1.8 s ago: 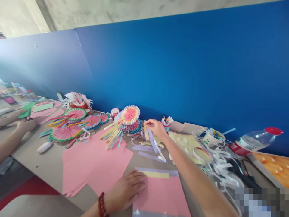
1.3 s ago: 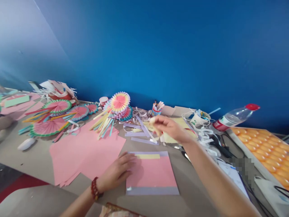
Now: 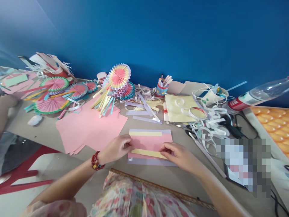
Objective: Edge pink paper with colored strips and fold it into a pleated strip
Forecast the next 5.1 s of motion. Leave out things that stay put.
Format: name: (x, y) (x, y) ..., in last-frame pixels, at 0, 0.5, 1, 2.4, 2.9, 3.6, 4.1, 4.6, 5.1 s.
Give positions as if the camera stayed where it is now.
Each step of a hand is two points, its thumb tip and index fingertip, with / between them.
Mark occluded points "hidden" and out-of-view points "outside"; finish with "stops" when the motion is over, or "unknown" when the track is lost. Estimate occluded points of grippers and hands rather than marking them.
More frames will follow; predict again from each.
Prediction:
long yellow paper strip: (148, 154) (144, 158) stops
left hand: (134, 146)/(131, 149) (131, 151)/(129, 154) (131, 153)/(129, 155) (131, 154)/(128, 155) (131, 154)/(128, 155) (131, 154)/(128, 156) (131, 154)/(128, 156) (130, 153)/(127, 154) (127, 154)/(127, 154)
right hand: (163, 151)/(162, 155) (158, 155)/(158, 159) (158, 156)/(158, 158) (158, 156)/(158, 158) (159, 155)/(158, 157) (159, 155)/(158, 158) (159, 155)/(158, 158) (158, 155)/(158, 158) (160, 157)/(160, 157)

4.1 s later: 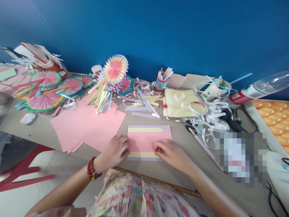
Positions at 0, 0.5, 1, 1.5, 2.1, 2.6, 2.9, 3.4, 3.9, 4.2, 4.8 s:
left hand: (130, 150)/(127, 152) (130, 149)/(127, 150) (127, 150)/(126, 151) (134, 157)/(141, 157) (121, 163)/(132, 159) (126, 150)/(133, 140) (136, 157)/(139, 133) (134, 154)/(137, 135) (133, 153)/(136, 133) (133, 148)/(136, 128) (136, 151)/(141, 130)
right hand: (158, 151)/(158, 153) (157, 151)/(158, 153) (159, 152)/(160, 152) (166, 155)/(163, 158) (163, 157)/(160, 159) (162, 148)/(158, 140) (155, 147)/(153, 132) (156, 154)/(154, 134) (158, 155)/(155, 133) (156, 152)/(154, 132) (159, 149)/(158, 130)

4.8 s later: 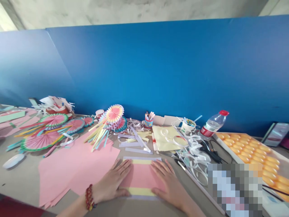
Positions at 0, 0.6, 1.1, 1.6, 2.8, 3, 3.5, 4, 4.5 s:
pink paper sheet with purple edging: (142, 177) (142, 177) (142, 177) (142, 177) (138, 200) stops
short yellow paper strip: hidden hidden hidden (134, 129) (163, 192) (163, 193) (159, 182) stops
left hand: (129, 196)/(133, 165) (140, 141)/(142, 140) (148, 131)/(148, 127) (137, 130)/(137, 131) (144, 195)/(151, 186) (144, 191)/(150, 184) (145, 191)/(150, 184) (145, 190)/(151, 182) (146, 190)/(152, 183)
right hand: (153, 190)/(150, 165) (166, 163)/(164, 162) (166, 163)/(163, 162) (168, 163)/(165, 160) (163, 189)/(167, 195) (162, 189)/(166, 195) (160, 179)/(163, 185) stops

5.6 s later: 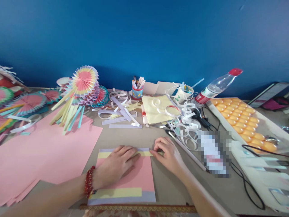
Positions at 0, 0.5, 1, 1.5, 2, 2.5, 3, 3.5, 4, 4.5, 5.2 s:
short yellow paper strip: (149, 154) (150, 154) (150, 154) (152, 153) (153, 154) (157, 158) (140, 155) (133, 164) (131, 165) stops
left hand: (133, 164)/(140, 156) (133, 163)/(140, 156) (133, 164)/(140, 157) (137, 176)/(145, 158) (141, 183)/(147, 160) (147, 168)/(149, 158) (143, 151)/(147, 155) (137, 157)/(146, 156) (132, 157)/(145, 155) (129, 157)/(145, 154) (129, 157)/(145, 154)
right hand: (153, 150)/(157, 152) (153, 149)/(157, 152) (153, 149)/(157, 152) (153, 149)/(156, 152) (156, 148)/(161, 151) (159, 150)/(155, 158) (151, 152)/(151, 156) (152, 153)/(149, 154) (153, 152)/(150, 153) stops

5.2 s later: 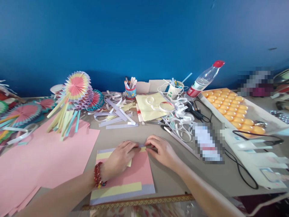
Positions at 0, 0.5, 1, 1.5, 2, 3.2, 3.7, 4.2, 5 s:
short yellow paper strip: (129, 163) (129, 165) (129, 166) (129, 166) (130, 166) (129, 162) (130, 162) (130, 161) (131, 155)
curled white paper strip: hidden hidden hidden hidden hidden hidden hidden (173, 131) (145, 137)
left hand: (127, 155)/(142, 150) (129, 156)/(143, 151) (130, 155)/(142, 151) (131, 154)/(141, 151) (131, 154)/(142, 151) (134, 155)/(142, 149) (134, 155)/(142, 150) (132, 153)/(142, 150) (136, 158)/(141, 142)

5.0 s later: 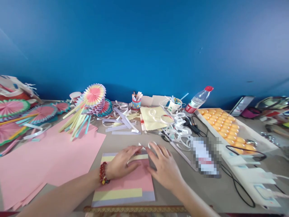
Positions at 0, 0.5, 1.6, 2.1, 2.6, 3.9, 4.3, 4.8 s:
short yellow paper strip: (135, 159) (158, 153) (163, 160) (166, 171) (154, 177) (147, 193) stops
left hand: (139, 162)/(144, 147) (139, 165)/(148, 155) (143, 163)/(148, 156) (152, 173)/(156, 157) (149, 174)/(147, 182) (132, 206)/(141, 198) (133, 207)/(142, 196) (134, 210)/(143, 195)
right hand: (151, 162)/(147, 149) (157, 149)/(155, 148) (168, 158)/(166, 159) (167, 169)/(163, 167) (155, 178)/(151, 173) (150, 190)/(154, 198) stops

